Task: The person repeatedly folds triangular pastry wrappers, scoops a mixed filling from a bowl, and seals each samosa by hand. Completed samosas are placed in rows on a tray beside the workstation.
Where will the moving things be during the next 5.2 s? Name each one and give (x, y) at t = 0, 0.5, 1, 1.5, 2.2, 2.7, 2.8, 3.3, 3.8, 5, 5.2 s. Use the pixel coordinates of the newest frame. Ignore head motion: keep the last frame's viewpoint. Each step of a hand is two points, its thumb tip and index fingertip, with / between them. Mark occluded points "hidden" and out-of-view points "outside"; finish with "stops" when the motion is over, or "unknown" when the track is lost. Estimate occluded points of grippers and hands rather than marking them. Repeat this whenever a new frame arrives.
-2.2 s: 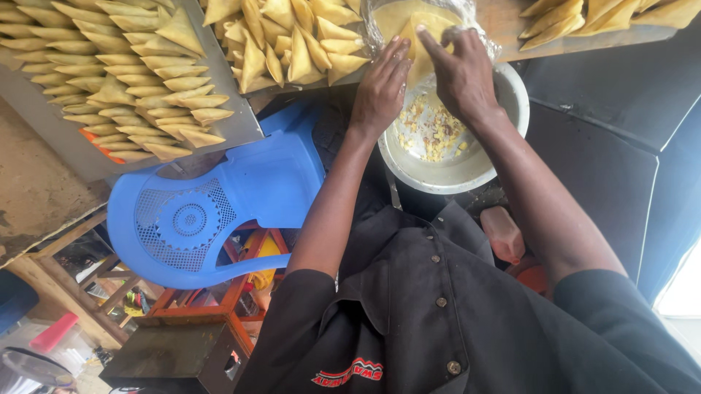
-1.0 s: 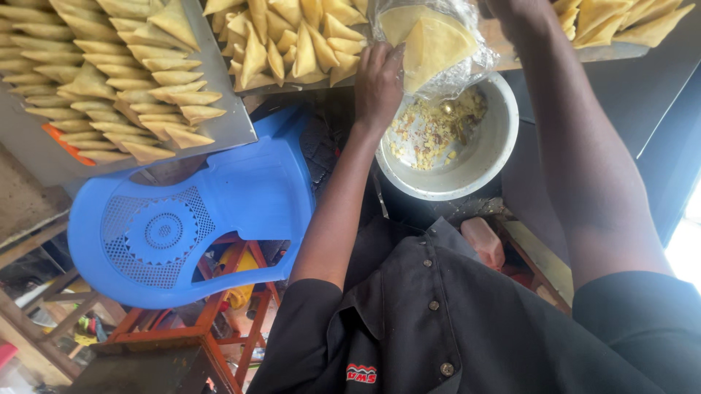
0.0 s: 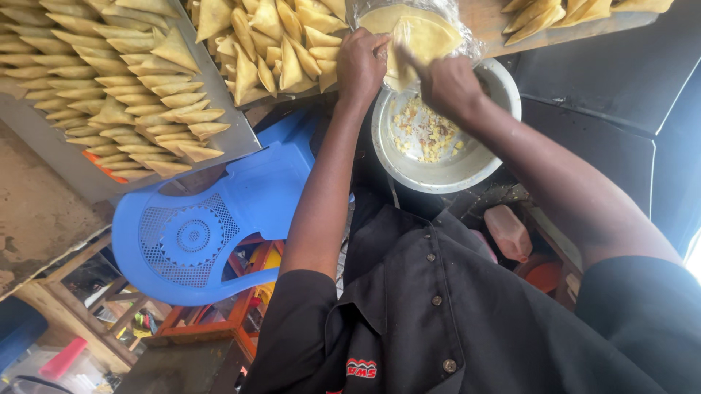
pale yellow pastry wrapper: (418, 44) (420, 46) (410, 52) (395, 62) (401, 48) outside outside hidden hidden hidden hidden
pale yellow pastry wrapper: (381, 20) (381, 20) (381, 20) (381, 20) (381, 20) (400, 19) (391, 35) (395, 33) (315, 49) (411, 57) (422, 36)
clear crumpled plastic wrap: (425, 24) (425, 24) (425, 24) (425, 24) (425, 24) (425, 24) (389, 24) (406, 31) (403, 33) (419, 12) (419, 12)
left hand: (384, 45)/(388, 35) (383, 46)/(389, 31) (392, 26)/(393, 16) (399, 21)/(394, 22) (397, 12)/(393, 10) (396, 56)/(403, 41) (412, 60)/(418, 46) (437, 52)/(438, 38) (295, 69)/(298, 65) (375, 56)/(369, 43) (390, 49)/(398, 28)
right hand: (432, 71)/(403, 41) (424, 90)/(404, 53) (443, 56)/(453, 40) (414, 76)/(411, 43) (410, 67)/(424, 59) unknown

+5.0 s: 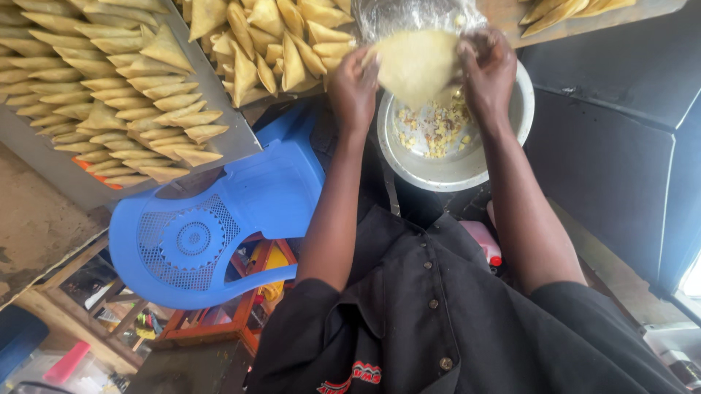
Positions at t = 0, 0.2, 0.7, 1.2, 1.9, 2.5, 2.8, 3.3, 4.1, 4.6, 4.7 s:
pale yellow pastry wrapper: (416, 63) (429, 40) (429, 31) (429, 37) (442, 46) (450, 37) (453, 39) (445, 48) (443, 49) (449, 66) (468, 78)
left hand: (380, 63)/(373, 51) (394, 56)/(402, 35) (414, 79)/(416, 54) (420, 73)/(414, 56) (405, 61)/(409, 50) (403, 59)/(408, 47) (400, 61)/(410, 48) (399, 52)/(407, 40) (429, 21)/(425, 22) (425, 52)/(429, 37) (422, 60)/(424, 41)
right hand: (463, 47)/(467, 37) (468, 32)/(472, 12) (447, 37)/(432, 13) outside (448, 67)/(436, 25) (449, 89)/(425, 52) (444, 95)/(424, 57) (461, 53)/(465, 24) (430, 92)/(423, 65) (434, 69)/(446, 61) (443, 74)/(453, 65)

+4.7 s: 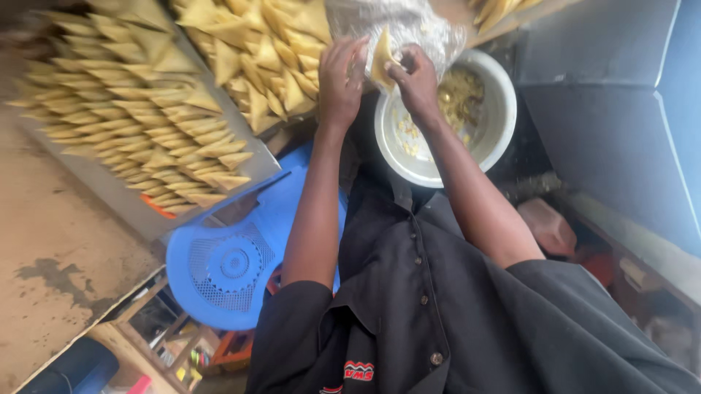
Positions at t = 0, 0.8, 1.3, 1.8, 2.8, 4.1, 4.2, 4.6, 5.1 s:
pale yellow pastry wrapper: (382, 60) (444, 219) (421, 208) (399, 197) (381, 190) (377, 196) (376, 195) (385, 195) (462, 189)
small filling-coated spoon: hidden hidden hidden (458, 135) (476, 134) (442, 167) (439, 175) (449, 198) (467, 195)
left hand: (363, 62)/(364, 49) (432, 218)/(446, 193) (416, 209)/(420, 197) (428, 188)/(409, 176) (415, 186)/(394, 175) (401, 193)/(391, 190) (402, 194)/(391, 190) (401, 198)/(381, 184) (475, 197)/(465, 180)
right hand: (389, 72)/(396, 64) (435, 222)/(439, 212) (416, 218)/(416, 203) (470, 148)/(475, 132) (480, 160)/(476, 141) (458, 165)/(440, 158) (463, 172)/(443, 168) (474, 191)/(473, 197) (508, 213)/(489, 195)

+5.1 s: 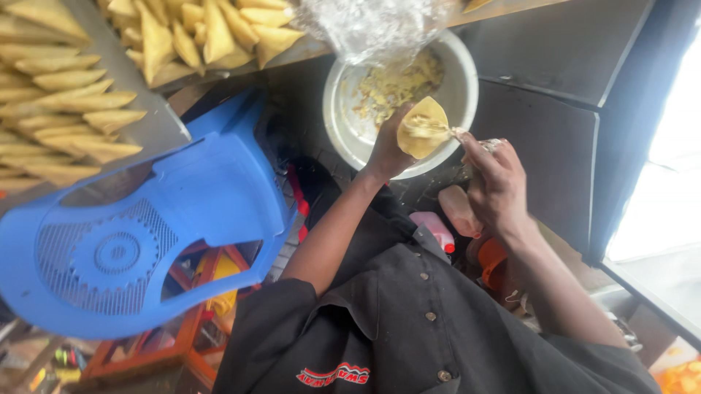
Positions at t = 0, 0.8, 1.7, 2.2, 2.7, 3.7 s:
pale yellow pastry wrapper: (423, 128) (453, 108) (399, 61) (564, 77) hidden outside
small filling-coated spoon: (434, 130) (467, 122) (406, 109) hidden hidden hidden
left hand: (436, 141)/(428, 115) (465, 124)/(466, 87) (412, 81)/(408, 37) (523, 141)/(545, 82) unknown
right hand: (481, 163)/(464, 133) (511, 156)/(495, 130) (431, 84)/(425, 68) (513, 145)/(533, 127) unknown

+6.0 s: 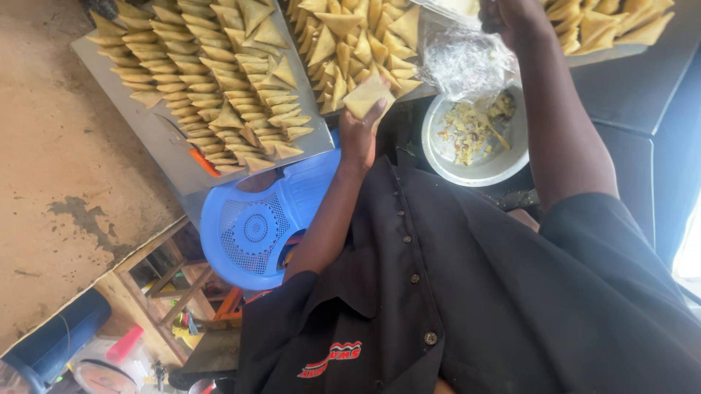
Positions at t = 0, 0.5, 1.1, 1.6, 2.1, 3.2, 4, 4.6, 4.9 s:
pale yellow pastry wrapper: (369, 98) (502, 138) (570, 190) (550, 190) (561, 203) (565, 182) (563, 199) (584, 245) (570, 236)
left hand: (382, 104)/(374, 82) (491, 149)/(516, 127) (571, 202)/(585, 180) (548, 197)/(568, 176) (547, 215)/(555, 207) (546, 190)/(556, 154) (562, 191)/(573, 177) (588, 242)/(585, 234) (568, 238)/(565, 219)
right hand: outside/(497, 1) (541, 191)/(536, 158) (582, 219)/(603, 186) (586, 222)/(613, 168) (562, 229)/(587, 180) (569, 196)/(600, 177) (572, 229)/(599, 217) (611, 235)/(638, 189) (601, 230)/(613, 187)

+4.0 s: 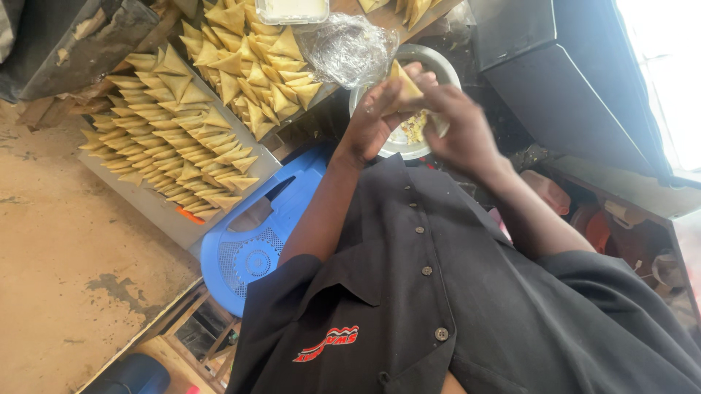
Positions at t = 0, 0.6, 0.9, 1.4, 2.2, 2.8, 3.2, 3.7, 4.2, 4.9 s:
pale yellow pastry wrapper: (372, 4) (372, 4) (372, 4) (372, 4) (372, 4) outside (413, 46) (355, 94) (346, 119) (374, 87)
pale yellow pastry wrapper: (403, 88) (443, 120) (441, 121) (395, 76) hidden hidden hidden hidden hidden hidden
left hand: (396, 81)/(418, 67) (445, 116)/(456, 113) (444, 124)/(446, 110) (399, 86)/(398, 70) unknown
right hand: (431, 112)/(421, 85) (446, 96)/(438, 42) (446, 98)/(432, 54) (412, 83)/(413, 62) (419, 16)/outside outside (392, 45)/(398, 14) (340, 96)/(341, 84) (359, 112)/(361, 100) (373, 104)/(378, 104)

